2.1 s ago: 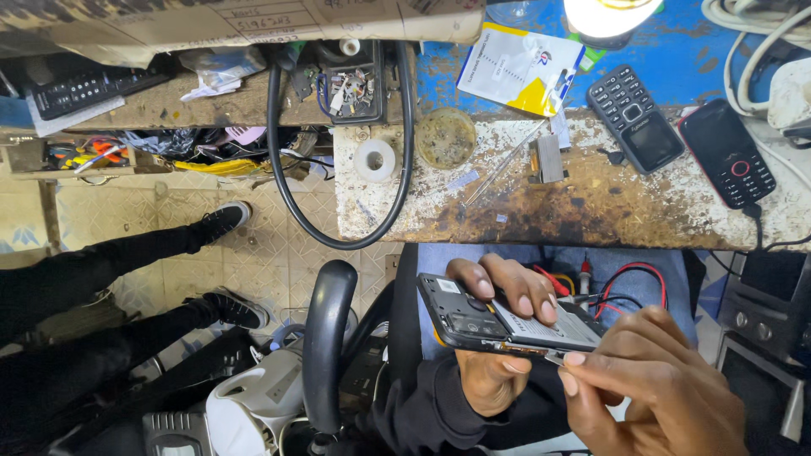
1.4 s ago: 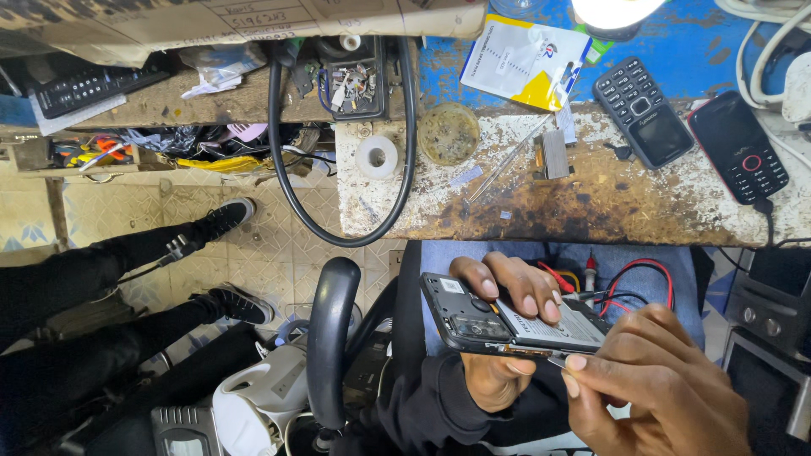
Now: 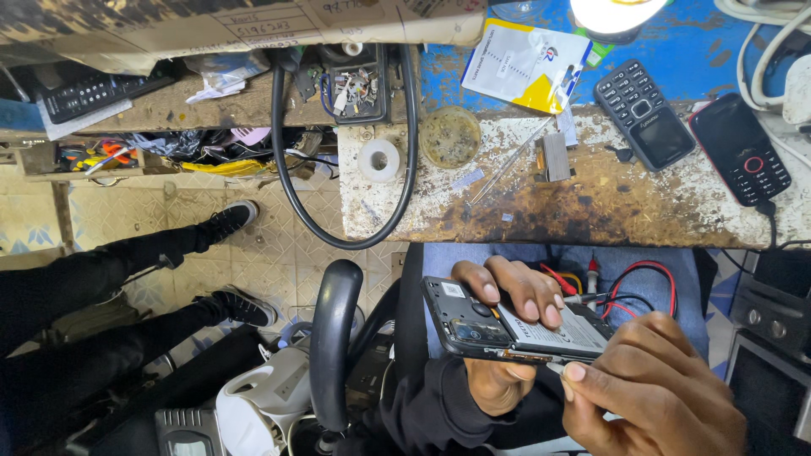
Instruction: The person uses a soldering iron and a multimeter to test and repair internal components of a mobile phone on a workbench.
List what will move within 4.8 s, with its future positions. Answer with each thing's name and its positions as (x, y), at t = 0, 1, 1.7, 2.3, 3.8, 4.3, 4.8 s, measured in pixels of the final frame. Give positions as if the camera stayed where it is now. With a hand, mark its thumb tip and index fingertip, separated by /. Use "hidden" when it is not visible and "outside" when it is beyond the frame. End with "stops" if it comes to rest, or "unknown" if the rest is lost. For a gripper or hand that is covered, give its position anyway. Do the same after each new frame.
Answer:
black smartphone with back cover off: (520, 326) (524, 327) (525, 326) (527, 324) (545, 307) (546, 297) (531, 265)
small thin metal blade: (556, 367) (559, 370) (559, 370) (560, 369) (623, 202) (634, 201) (634, 201)
left hand: (525, 375)/(491, 300) (526, 378)/(495, 302) (523, 374)/(497, 302) (522, 372)/(499, 299) (523, 318)/(507, 271) (533, 298)/(528, 216) (556, 301)/(535, 201)
right hand: (570, 373)/(578, 372) (575, 376)/(579, 375) (575, 372)/(577, 374) (577, 372)/(580, 372) (639, 209)/(634, 192) (579, 365)/(590, 311) (583, 337)/(631, 258)

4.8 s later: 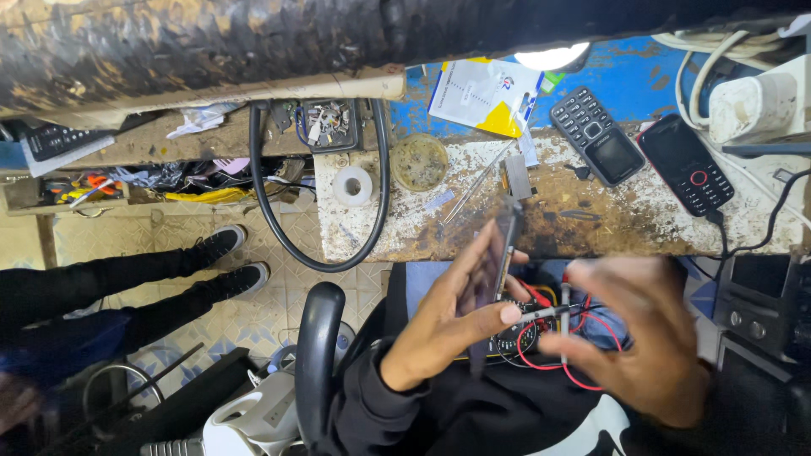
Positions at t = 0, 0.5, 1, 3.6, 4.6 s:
black smartphone with back cover off: (492, 281) (517, 268) (542, 238) (524, 249) (512, 267)
soldering iron with clear and black handle: hidden hidden hidden (783, 270) (468, 201)
left hand: (514, 314)/(494, 220) (504, 319)/(525, 237) (492, 255)/(516, 243) (508, 271)/(525, 268) (510, 271)/(517, 276)
right hand: (545, 347)/(582, 271) (555, 272)/(544, 253) (568, 240)/(559, 228) (796, 286)/(715, 273) (478, 214)/(476, 203)

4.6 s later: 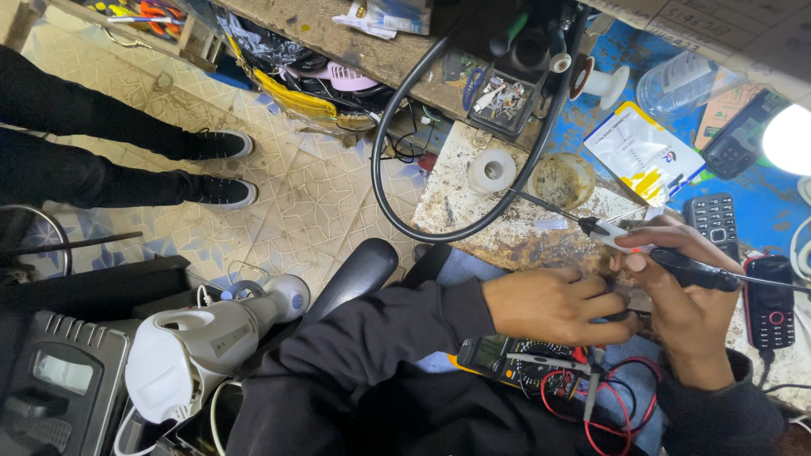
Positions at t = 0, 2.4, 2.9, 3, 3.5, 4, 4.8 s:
black smartphone with back cover off: (621, 314) (653, 309) stops
soldering iron with clear and black handle: (623, 238) (742, 420) (753, 405) (753, 403) (749, 401) (745, 401) (753, 402)
right hand: (631, 254)/(627, 243) outside (787, 445)/(804, 441) (780, 439)/(805, 439) (779, 445)/(800, 438) (774, 444)/(796, 436) (785, 442)/(810, 433)

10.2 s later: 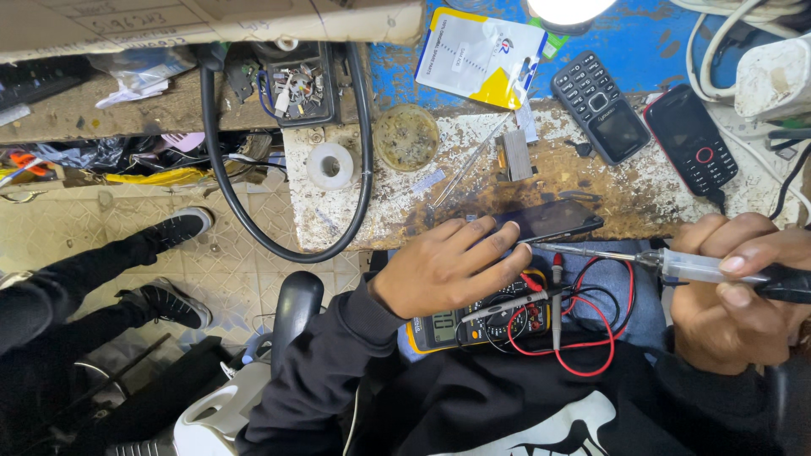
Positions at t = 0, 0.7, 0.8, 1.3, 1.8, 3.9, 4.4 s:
black smartphone with back cover off: (533, 224) (533, 226) (533, 226) (533, 225) (532, 225) (536, 230) (617, 345)
soldering iron with clear and black handle: (684, 265) (686, 268) (685, 268) (684, 268) (683, 268) (726, 279) (695, 278)
left hand: (508, 256)/(522, 251) (509, 257)/(522, 253) (510, 257)/(521, 253) (510, 259)/(522, 253) (507, 258)/(521, 254) (507, 260)/(523, 255) (548, 372)/(558, 363)
right hand: (730, 295)/(746, 276) (732, 298)/(750, 280) (732, 297)/(750, 284) (729, 297)/(745, 277) (728, 299)/(744, 276) (778, 295)/(777, 272) (731, 323)/(745, 278)

